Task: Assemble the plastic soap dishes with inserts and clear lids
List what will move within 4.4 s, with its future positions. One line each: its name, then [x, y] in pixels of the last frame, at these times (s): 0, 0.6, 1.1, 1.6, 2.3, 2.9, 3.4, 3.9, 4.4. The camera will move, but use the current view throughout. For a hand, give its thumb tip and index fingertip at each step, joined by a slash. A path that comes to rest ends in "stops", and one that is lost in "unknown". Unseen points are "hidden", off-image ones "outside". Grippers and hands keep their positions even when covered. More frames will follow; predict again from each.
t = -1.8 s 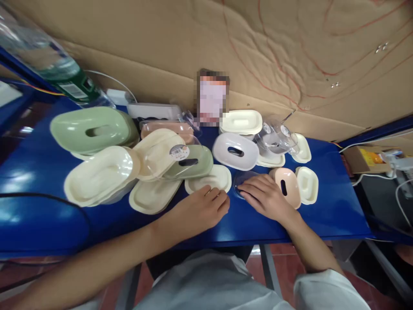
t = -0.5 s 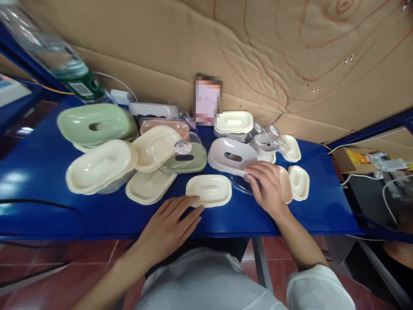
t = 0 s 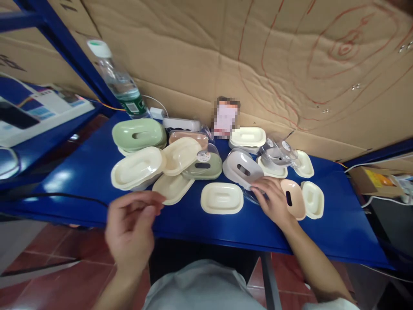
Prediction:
lavender slotted insert: [243, 170] [243, 170] [224, 203] [217, 199] [216, 200] [216, 207] [215, 215] [216, 221] [325, 176]
clear lid with sticker: [254, 195] [254, 195] [254, 195] [254, 195] [255, 195] [218, 204] [217, 210] [218, 216] [326, 173]
left hand: [150, 204]/[149, 194] [210, 212]/[212, 195] [201, 220]/[198, 205] [205, 217]/[209, 202] [204, 218]/[206, 197] [205, 222]/[203, 189] [206, 230]/[209, 195] [207, 237]/[213, 205] [201, 226]/[207, 202]
right hand: [255, 190]/[249, 185] [251, 189]/[249, 183] [233, 225]/[231, 226] [230, 217]/[222, 211] [254, 208]/[258, 180] [220, 224]/[211, 202] [221, 234]/[209, 213] [219, 239]/[210, 212] [312, 184]/[333, 167]

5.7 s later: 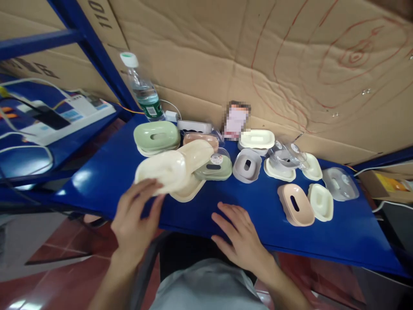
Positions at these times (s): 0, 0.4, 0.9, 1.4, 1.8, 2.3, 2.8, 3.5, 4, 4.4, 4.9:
cream soap dish base: [161, 171] [222, 204] [223, 212] [230, 221] [230, 212] [233, 210] [237, 213] hidden hidden hidden hidden
lavender slotted insert: [247, 165] [247, 164] [250, 202] [235, 203] [230, 208] [234, 207] [239, 210] [246, 226] [244, 206] [244, 201] [238, 210]
clear lid with sticker: hidden hidden [247, 168] [247, 168] [247, 168] [247, 168] [265, 192] [245, 223] [244, 204] [244, 199] [239, 208]
left hand: [163, 195]/[161, 186] [214, 223]/[221, 217] [211, 227]/[220, 214] [218, 225]/[226, 214] [218, 225]/[222, 222] [219, 226]/[227, 219] [226, 223]/[230, 216] [231, 246]/[238, 220] [229, 227]/[238, 206] [232, 221]/[239, 201] [222, 229]/[231, 206]
right hand: [217, 235]/[212, 216] [242, 184]/[235, 172] [275, 212]/[269, 209] [256, 210]/[253, 192] [251, 214]/[242, 200] [252, 211]/[247, 194] [291, 201]/[282, 198] [243, 260]/[248, 223] [248, 233]/[244, 208] [245, 227]/[244, 203] [242, 233]/[239, 206]

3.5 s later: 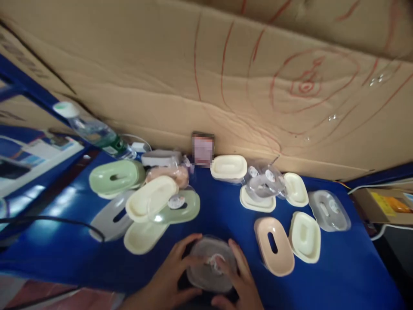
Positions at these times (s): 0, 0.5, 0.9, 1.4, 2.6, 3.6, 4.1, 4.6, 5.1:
lavender slotted insert: [212, 266] [211, 243] [210, 240] [204, 252] [209, 232] [361, 253] [353, 263] stops
clear lid with sticker: [212, 262] [212, 239] [210, 235] [205, 247] [209, 231] [361, 251] [357, 259] stops
cream soap dish base: [152, 198] [152, 198] [152, 198] [152, 198] [152, 198] [152, 198] [155, 187] [151, 186] [147, 186]
green slotted insert: [177, 207] [177, 207] [177, 207] [177, 207] [177, 207] [177, 207] [177, 207] [172, 201] [172, 200]
clear lid with sticker: [175, 203] [175, 203] [175, 203] [175, 203] [175, 203] [175, 203] [175, 203] [177, 194] [219, 193]
left hand: [200, 286]/[207, 256] [198, 263]/[207, 240] [198, 259]/[206, 235] [191, 266]/[200, 239] [191, 247]/[203, 230] [184, 256]/[195, 241] [166, 210]/[154, 187] [146, 204]/[145, 199] [136, 207]/[133, 203]
right hand: [211, 306]/[217, 260] [219, 270]/[214, 242] [214, 265]/[212, 237] [208, 275]/[206, 241] [218, 254]/[213, 229] [341, 251]/[380, 254] [252, 253]/[253, 235] [191, 204]/[177, 197] [188, 212]/[183, 201]

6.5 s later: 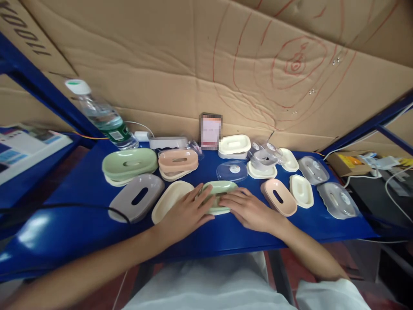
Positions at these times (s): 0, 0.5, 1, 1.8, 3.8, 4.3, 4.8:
cream soap dish base: [219, 210] [213, 206] [216, 200] hidden hidden hidden hidden
green slotted insert: [219, 195] [215, 191] [217, 192] [215, 194] [330, 175] [303, 152] hidden
clear lid with sticker: [232, 171] [232, 171] [234, 169] [216, 191] [330, 173] [304, 149] hidden
left hand: [211, 214]/[215, 199] [202, 206]/[213, 197] [203, 203]/[210, 196] [205, 208]/[209, 179] [203, 204]/[212, 195] [204, 206]/[212, 198] [203, 205]/[211, 199]
right hand: [232, 209]/[216, 205] [222, 207]/[211, 198] [236, 182]/[232, 172] [226, 209]/[216, 199] [326, 184]/[338, 172] [315, 153]/[314, 146] unknown

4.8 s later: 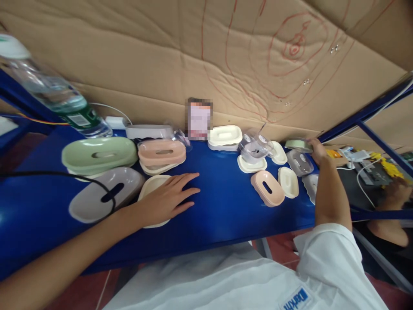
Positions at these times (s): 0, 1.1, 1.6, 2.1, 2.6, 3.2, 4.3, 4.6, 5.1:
cream soap dish base: [156, 198] [162, 199] [194, 197] [199, 201] [201, 203] [207, 202] stops
pink slotted insert: [268, 188] [267, 187] [235, 182] [236, 186] [215, 194] [207, 197] stops
clear lid with sticker: [250, 143] [250, 143] [250, 143] [250, 143] [250, 143] [250, 143] [250, 143] [250, 150] [248, 155]
left hand: [191, 200]/[199, 193] [182, 199]/[188, 186] [189, 187]/[181, 187] [196, 222]/[209, 187] [195, 220]/[203, 177] [195, 216]/[206, 190] [194, 215]/[202, 195] stops

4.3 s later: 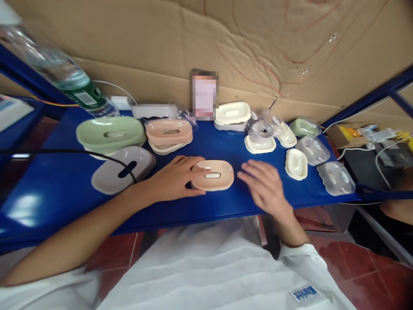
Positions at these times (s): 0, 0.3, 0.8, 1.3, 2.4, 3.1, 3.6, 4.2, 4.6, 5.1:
pink slotted insert: [212, 175] [212, 175] [212, 173] [213, 172] [213, 175] [212, 172] [211, 175] [253, 151] [325, 129] [313, 127]
clear lid with sticker: [259, 124] [259, 127] [256, 132] [249, 152] [215, 172] [213, 168] [213, 171] [255, 148] [327, 125] [315, 124]
left hand: [203, 189]/[210, 171] [202, 190]/[210, 171] [202, 189]/[212, 171] [202, 187]/[212, 170] [207, 189]/[209, 153] [206, 187]/[213, 156] [205, 187]/[211, 156] [202, 183]/[211, 162] [202, 184]/[210, 169] [202, 184]/[209, 170]
right hand: [247, 179]/[233, 170] [250, 137]/[256, 117] [255, 135]/[256, 130] [242, 147]/[243, 141] [219, 189]/[207, 175] [218, 187]/[206, 174] [214, 188]/[204, 173] [255, 163]/[255, 137] [314, 127]/[333, 119] [306, 124]/[320, 117]

